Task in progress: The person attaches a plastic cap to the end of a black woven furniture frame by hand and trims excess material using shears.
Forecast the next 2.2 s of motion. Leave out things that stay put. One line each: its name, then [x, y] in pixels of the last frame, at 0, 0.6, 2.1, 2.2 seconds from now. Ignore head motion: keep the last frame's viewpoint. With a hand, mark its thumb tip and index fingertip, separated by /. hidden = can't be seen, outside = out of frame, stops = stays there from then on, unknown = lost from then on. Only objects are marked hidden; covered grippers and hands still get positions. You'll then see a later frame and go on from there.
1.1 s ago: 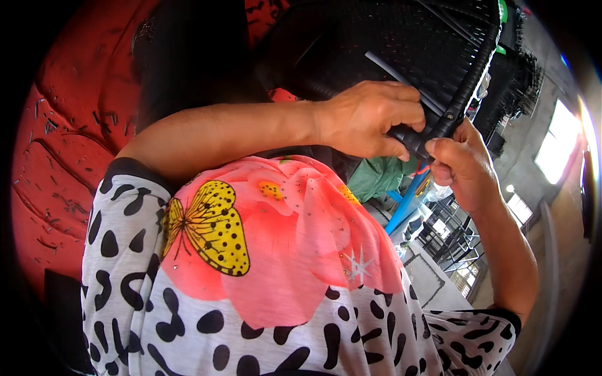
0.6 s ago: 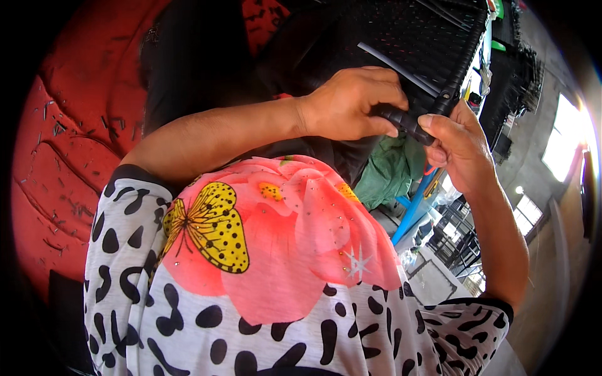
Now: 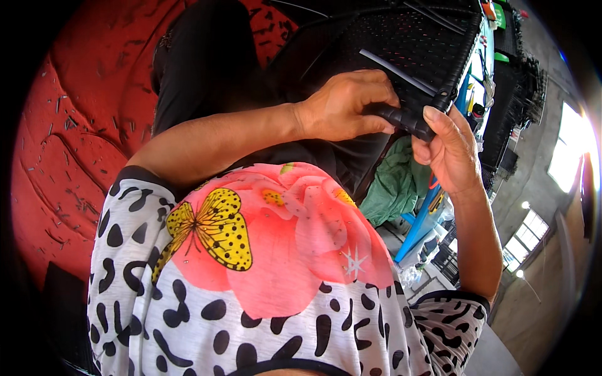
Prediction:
black woven furniture frame: [390, 52] [398, 60] outside outside
left hand: [387, 129]/[392, 107] [398, 167]/[411, 127] [381, 66]/[390, 63] [381, 63]/[391, 61]
right hand: [431, 106]/[420, 102] [448, 147]/[419, 126] [416, 144]/[417, 128] [422, 145]/[423, 134]

